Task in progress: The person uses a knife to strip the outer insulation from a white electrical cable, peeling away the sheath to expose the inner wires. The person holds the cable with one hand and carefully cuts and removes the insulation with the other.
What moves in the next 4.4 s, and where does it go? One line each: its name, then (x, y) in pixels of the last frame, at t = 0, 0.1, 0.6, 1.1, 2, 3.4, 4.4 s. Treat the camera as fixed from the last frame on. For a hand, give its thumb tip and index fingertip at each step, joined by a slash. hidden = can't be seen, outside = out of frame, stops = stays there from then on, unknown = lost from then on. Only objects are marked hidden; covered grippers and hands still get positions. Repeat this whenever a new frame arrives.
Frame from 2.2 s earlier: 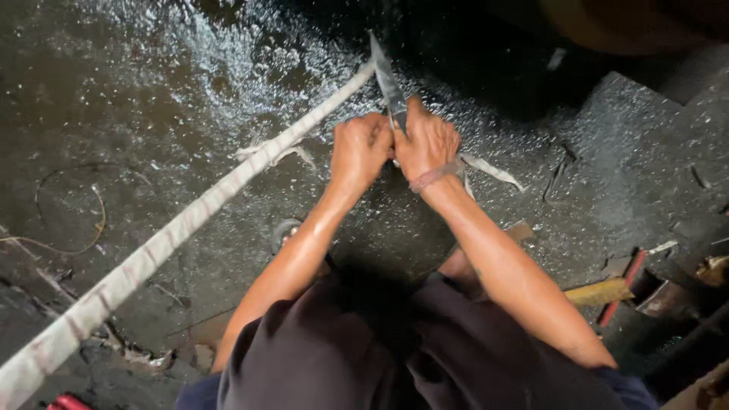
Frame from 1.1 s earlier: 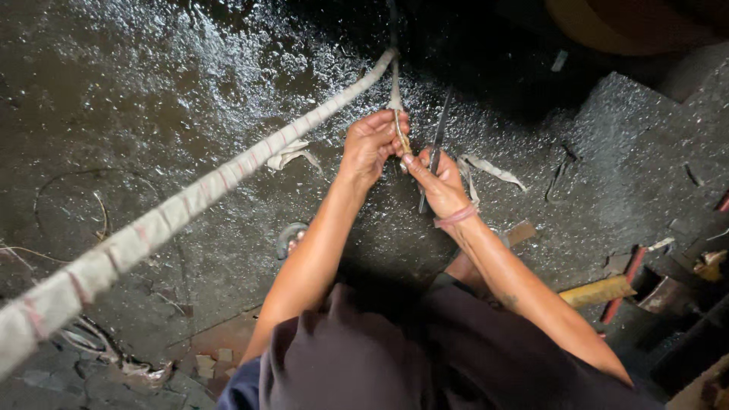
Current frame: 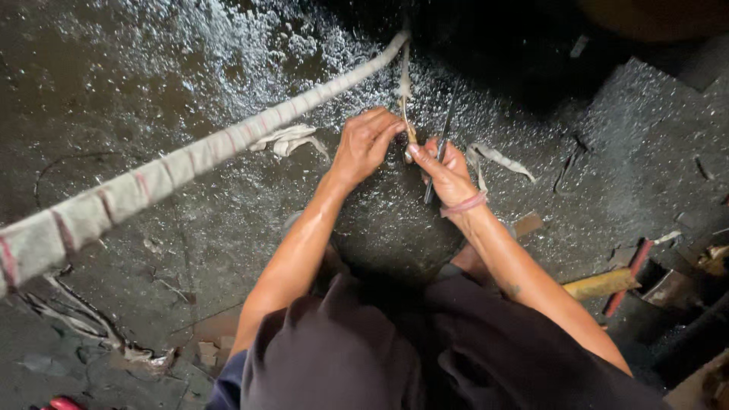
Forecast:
steel knife: (441, 148) (442, 149) (479, 173) (442, 201) (436, 197) (451, 170) (466, 187)
white wrapped cable with frayed brown end: (407, 116) (406, 110) (412, 108) (422, 112) (415, 110) (418, 109) (421, 112)
left hand: (396, 125)/(397, 124) (391, 140)/(394, 138) (400, 192)/(401, 175) (421, 162)/(424, 140) (418, 159)/(422, 140) (422, 153)/(419, 155) (418, 152)/(419, 134)
right hand: (415, 150)/(428, 158) (417, 148)/(431, 158) (463, 186)/(467, 188) (448, 210)/(443, 234) (434, 209)/(438, 221) (436, 177)/(441, 189) (465, 195)/(443, 208)

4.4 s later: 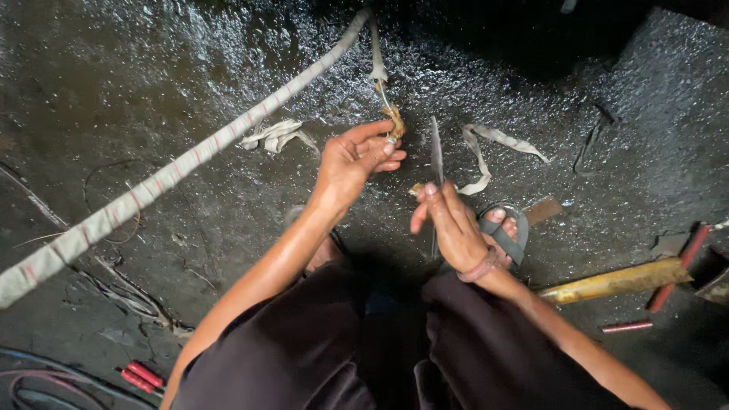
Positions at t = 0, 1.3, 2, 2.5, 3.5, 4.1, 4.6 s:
steel knife: (439, 180) (420, 204) (401, 170) (438, 177) (447, 181) (444, 128) (422, 134)
white wrapped cable with frayed brown end: (386, 100) (381, 96) (370, 88) (374, 84) (382, 96) stops
left hand: (387, 144)/(391, 124) (390, 152)/(391, 125) (380, 138)/(389, 126) (405, 146)/(396, 150) (385, 137)/(387, 151) (399, 148)/(401, 153) (385, 152)/(385, 140)
right hand: (434, 190)/(418, 202) (416, 185)/(413, 216) (403, 160)/(397, 187) (436, 175)/(437, 192) (419, 181)/(434, 186) (400, 151)/(422, 137) (403, 140)/(422, 129)

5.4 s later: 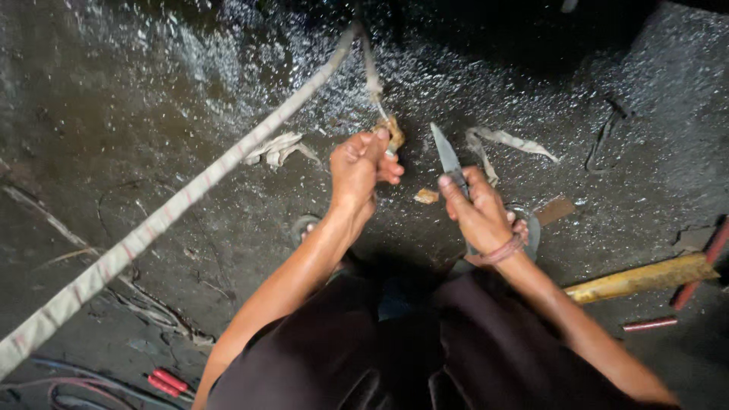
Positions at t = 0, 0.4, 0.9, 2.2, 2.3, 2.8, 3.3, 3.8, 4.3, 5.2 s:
steel knife: (458, 182) (442, 207) (447, 219) (417, 192) (422, 190) (419, 160) (448, 194) (467, 189) (433, 214) (427, 173)
left hand: (385, 129)/(391, 143) (398, 131)/(398, 146) (436, 226)/(433, 224) (411, 146)/(408, 124) (411, 149)/(410, 127) (411, 155)/(410, 136) (399, 130)/(398, 137) (417, 179)/(423, 181) (409, 162)/(407, 132) (416, 152)/(416, 128)
right hand: (441, 184)/(451, 192) (438, 195)/(434, 215) (455, 206)/(438, 224) (414, 175)/(408, 195) (415, 177)/(411, 197) (417, 168)/(430, 172) (445, 182)/(437, 198) (465, 178)/(453, 194) (426, 193)/(420, 217) (419, 168)/(421, 191)

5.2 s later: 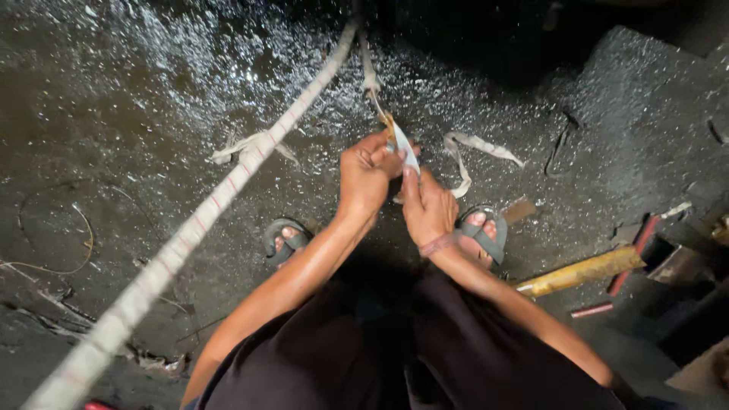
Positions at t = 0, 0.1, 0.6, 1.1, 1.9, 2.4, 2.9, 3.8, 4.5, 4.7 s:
steel knife: (412, 173) (408, 168) (422, 208) (404, 173) (406, 201) (443, 151) (450, 180) (430, 201) (440, 167) (440, 171)
left hand: (402, 153)/(401, 129) (396, 154)/(396, 130) (398, 153)/(394, 134) (398, 146)/(402, 140) (394, 144)/(395, 132) (393, 141)/(392, 151) (380, 139)/(383, 150) (383, 144)/(391, 146) (374, 142)/(368, 155) (379, 142)/(383, 150)
right hand: (405, 168)/(405, 191) (406, 163)/(403, 184) (409, 181)/(406, 209) (406, 159)/(396, 184) (396, 168)/(394, 196) (438, 146)/(436, 164) (430, 176)/(434, 185) (424, 182)/(420, 206) (420, 160)/(424, 171) (423, 167)/(426, 177)

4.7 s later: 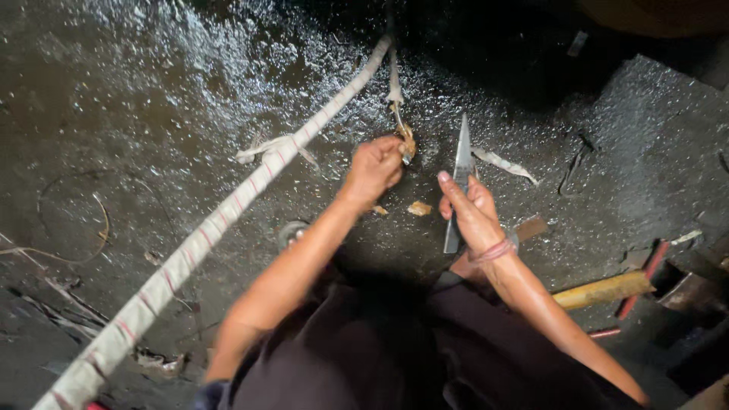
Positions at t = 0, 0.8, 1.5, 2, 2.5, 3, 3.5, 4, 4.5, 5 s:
steel knife: (460, 182) (472, 172) (473, 167) (481, 167) (448, 181) (425, 167) (484, 169) (494, 171) (478, 180) (459, 193)
left hand: (401, 151)/(404, 159) (408, 158)/(420, 158) (407, 162)/(420, 157) (435, 167)/(440, 167) (364, 220)/(367, 223) (388, 254)/(409, 239) (424, 179)/(413, 150) (442, 163)/(438, 162) (433, 160)/(427, 161) (415, 122)/(421, 125)
right hand: (443, 178)/(445, 187) (448, 172)/(457, 180) (446, 169)/(460, 176) (455, 168)/(468, 174) (433, 172)/(425, 173) (423, 157)/(410, 171) (477, 157)/(469, 168) (491, 162)/(480, 173) (476, 171)/(468, 181) (461, 180)/(447, 194)

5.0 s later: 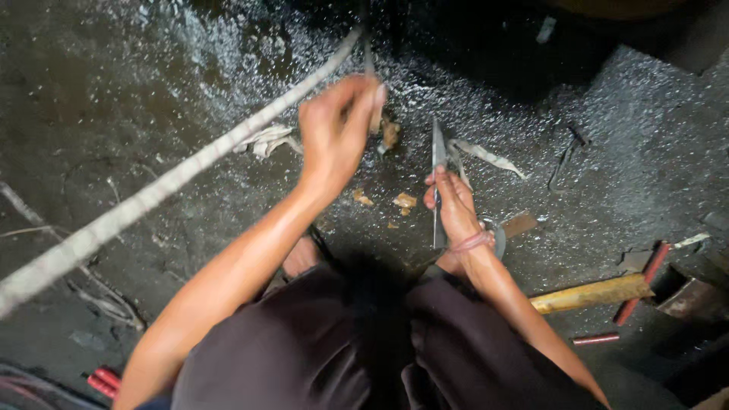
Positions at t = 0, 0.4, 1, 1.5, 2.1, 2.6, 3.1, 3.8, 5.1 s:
steel knife: (439, 182) (422, 211) (403, 205) (396, 196) (406, 187) (447, 182) (437, 182) (433, 184) (414, 199)
left hand: (376, 106)/(384, 110) (370, 227)/(379, 208) (397, 158)/(396, 133) (396, 154)/(396, 136) (400, 155)/(385, 149) (387, 137)/(384, 139) (378, 135)/(387, 144) (400, 157)/(408, 158) (396, 146)/(396, 129)
right hand: (439, 168)/(428, 183) (418, 193)/(411, 217) (402, 181)/(395, 203) (399, 171)/(391, 194) (408, 164)/(400, 186) (449, 171)/(440, 191) (435, 171)/(429, 191) (426, 173)/(423, 191) (405, 168)/(403, 194)

